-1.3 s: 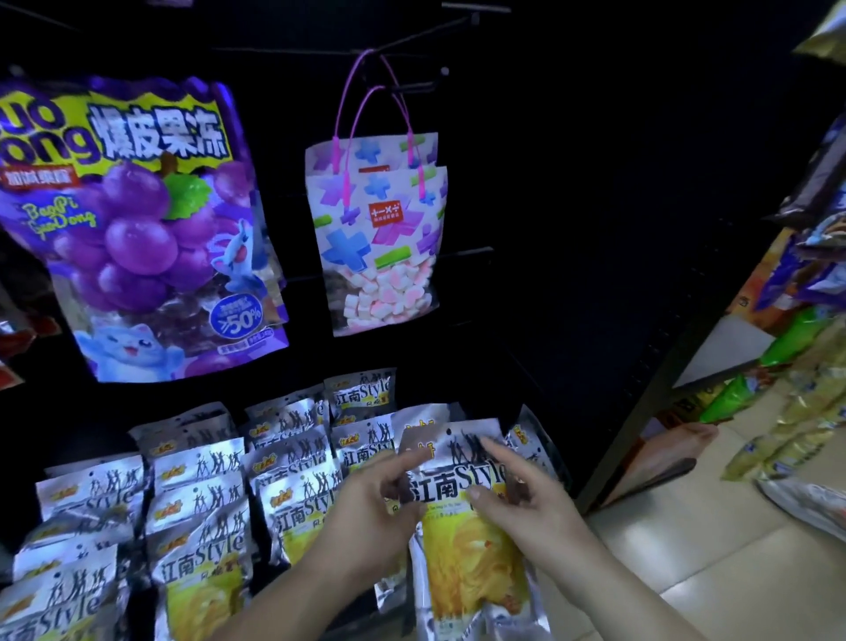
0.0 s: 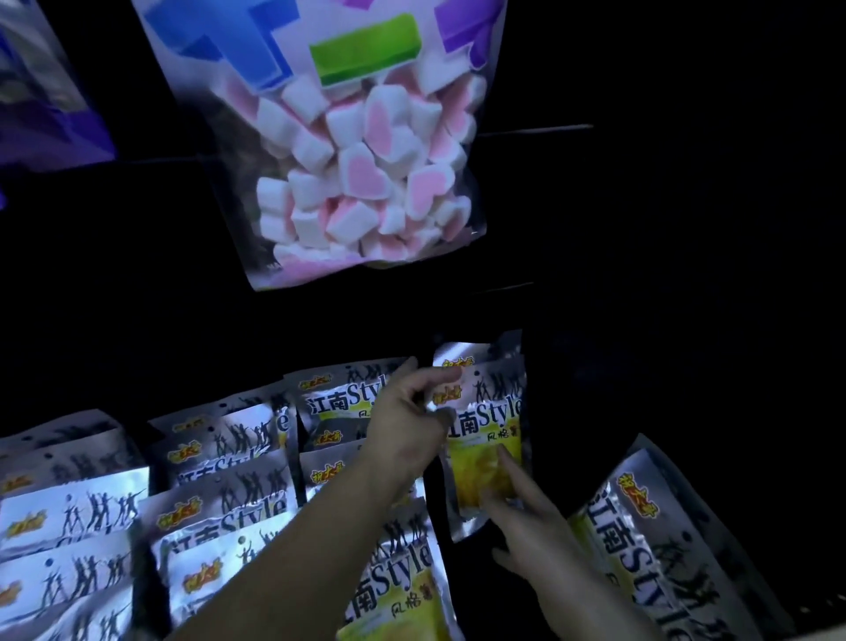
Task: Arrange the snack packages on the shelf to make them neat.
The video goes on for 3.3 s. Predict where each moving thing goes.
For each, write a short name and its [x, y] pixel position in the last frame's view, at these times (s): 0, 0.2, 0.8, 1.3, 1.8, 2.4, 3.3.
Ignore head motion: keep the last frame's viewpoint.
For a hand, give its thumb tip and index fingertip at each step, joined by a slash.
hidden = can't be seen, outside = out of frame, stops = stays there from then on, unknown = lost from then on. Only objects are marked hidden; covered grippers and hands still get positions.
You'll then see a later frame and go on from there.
silver and yellow snack packets: [484, 439] [478, 439] [499, 449] stops
silver and yellow snack packets: [654, 562] [654, 562] [633, 581] [669, 591] [570, 586] [517, 561] [519, 565]
left hand: [453, 411]/[461, 372] [444, 445]/[441, 400] [581, 616]/[561, 541] [663, 582]/[608, 462] [527, 536]/[505, 505] [465, 513]/[447, 458] [505, 628]/[492, 546]
right hand: [481, 479]/[497, 432] [472, 465]/[487, 430] [688, 618]/[683, 633] [676, 639]/[680, 575] [565, 580]/[582, 512] [520, 622]/[520, 540] [520, 624]/[531, 551]

